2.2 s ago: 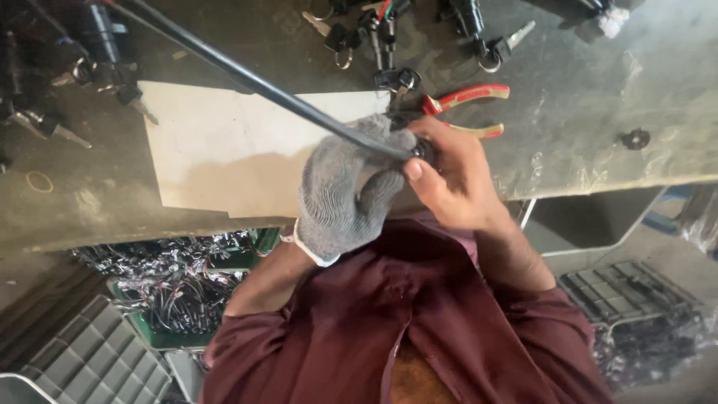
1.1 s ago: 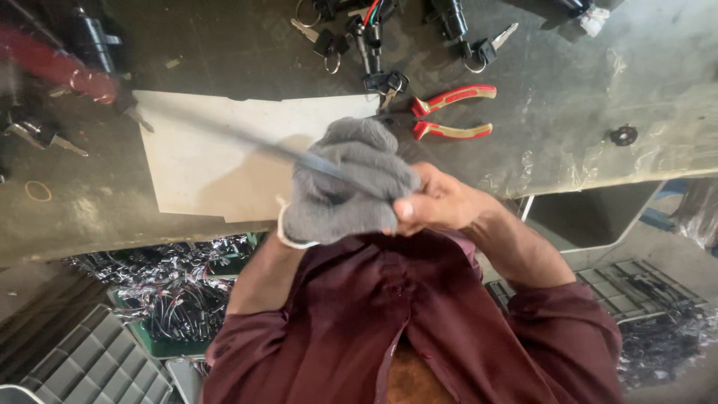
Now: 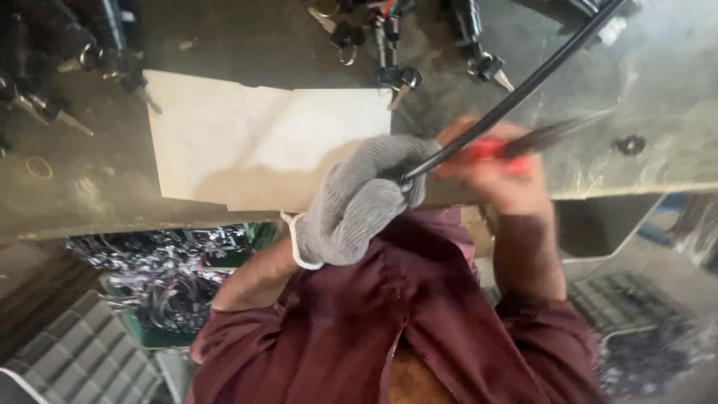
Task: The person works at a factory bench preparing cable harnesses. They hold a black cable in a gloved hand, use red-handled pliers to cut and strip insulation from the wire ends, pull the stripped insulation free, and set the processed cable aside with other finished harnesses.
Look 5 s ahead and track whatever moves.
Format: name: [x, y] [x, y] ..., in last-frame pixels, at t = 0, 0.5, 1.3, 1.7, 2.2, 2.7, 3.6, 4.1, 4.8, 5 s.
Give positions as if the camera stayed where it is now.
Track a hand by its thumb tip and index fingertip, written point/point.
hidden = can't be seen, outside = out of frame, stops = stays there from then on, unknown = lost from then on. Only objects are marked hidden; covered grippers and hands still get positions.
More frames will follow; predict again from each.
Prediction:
red-handled pliers: [505, 149] [434, 158] [432, 170] [427, 170] [423, 128] [438, 118] stops
ignition switch with black cable: [466, 140] [454, 154] [441, 129] [468, 145] [282, 134] [221, 106] [89, 43] stops
ignition switch with black cable: hidden hidden hidden hidden hidden hidden [363, 202] [493, 239] [383, 155] [317, 171]
left hand: [393, 188]/[414, 150] [393, 205]/[394, 146] [382, 184]/[374, 139] [401, 218]/[398, 134] [307, 138]/[288, 95] [246, 71]/outside [337, 159]/[337, 134] [427, 215]/[432, 189] [375, 164]/[376, 142] [380, 160]/[366, 141]
right hand: [430, 161]/[445, 129] [389, 147]/[437, 140] [423, 172]/[439, 153] [390, 169]/[422, 150] [392, 151]/[432, 106] unknown

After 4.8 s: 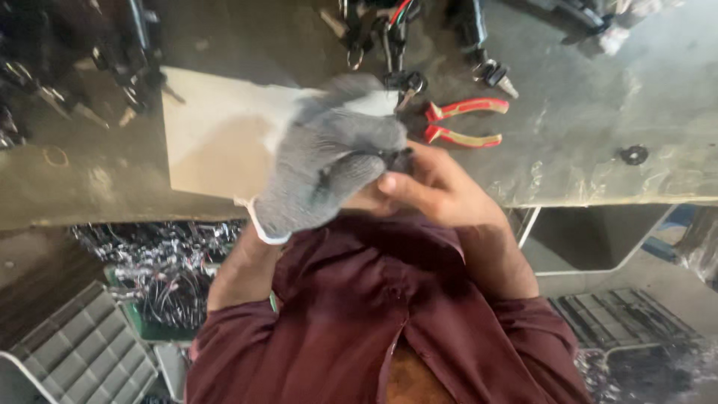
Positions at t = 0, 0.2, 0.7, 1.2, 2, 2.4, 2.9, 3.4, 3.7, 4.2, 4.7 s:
red-handled pliers: [443, 122] [443, 122] [443, 122] [443, 122] [443, 122] [435, 125] [429, 150] [429, 149] [427, 162] [428, 171] [433, 153]
ignition switch with black cable: [387, 157] [323, 169] [318, 175] [308, 147] [346, 111] [322, 75] [440, 124] [433, 124] [439, 127] [444, 126] [461, 177]
left hand: [379, 164]/[381, 143] [384, 161]/[371, 142] [401, 185]/[386, 157] [391, 166]/[389, 139] [395, 186]/[398, 180] [339, 137]/[350, 107] [375, 198]/[387, 163] [400, 203]/[389, 138] [403, 193]/[374, 133] [381, 174]/[378, 127] [406, 244]/[427, 162]
right hand: [391, 180]/[381, 143] [395, 167]/[396, 127] [406, 182]/[409, 145] [405, 172]/[390, 148] [399, 191]/[389, 138] [404, 159]/[450, 109] [402, 149]/[429, 128] [402, 151]/[424, 128] [404, 157]/[424, 141] [413, 170]/[426, 148] [387, 176]/[420, 155]

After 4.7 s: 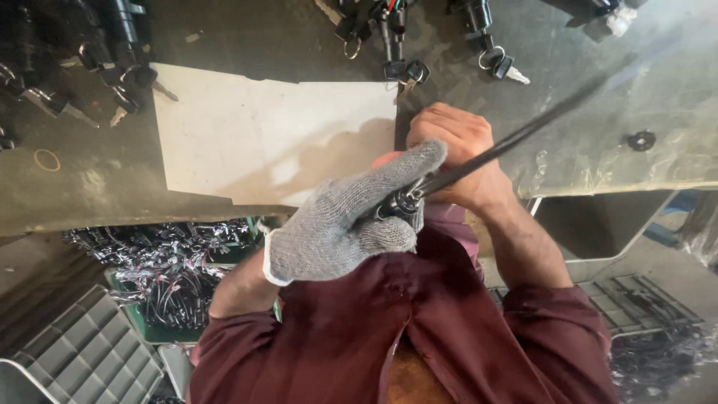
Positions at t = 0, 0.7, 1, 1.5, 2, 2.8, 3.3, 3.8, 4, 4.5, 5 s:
red-handled pliers: [437, 144] [453, 101] stops
ignition switch with black cable: [466, 168] [78, 49] stops
ignition switch with black cable: [394, 27] [434, 99] [455, 137] [342, 205] [340, 140] [374, 84] [307, 169] [304, 148] [305, 149] [301, 129] [346, 116]
left hand: [410, 238]/[430, 153] [306, 80]/[283, 36] [395, 186]/[404, 157] [379, 136]/[384, 108] [376, 181]/[382, 152] [365, 146]/[382, 105] [387, 179]/[372, 147] [399, 178]/[383, 110] [392, 171]/[385, 133] [382, 157]/[372, 128] [395, 173]/[396, 120]

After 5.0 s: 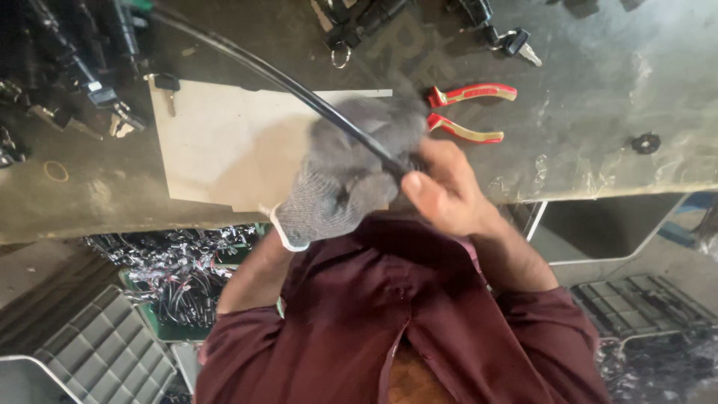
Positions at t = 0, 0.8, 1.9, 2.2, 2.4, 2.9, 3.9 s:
red-handled pliers: [447, 111] [447, 111] [423, 161] [428, 155] [416, 156] [433, 169] [419, 165]
ignition switch with black cable: [342, 123] [391, 83] [456, 143] [443, 136] [436, 128] [449, 119] [451, 127]
left hand: [394, 179]/[393, 126] [384, 152]/[395, 105] [354, 180]/[381, 134] [372, 214]/[379, 156] [391, 201]/[370, 137] [374, 178]/[380, 138] [395, 183]/[376, 124]
right hand: [400, 170]/[383, 158] [390, 173]/[411, 111] [403, 138]/[424, 121] [393, 151]/[423, 134] [407, 160]/[411, 137] [420, 164]/[432, 142] [414, 165]/[420, 148]

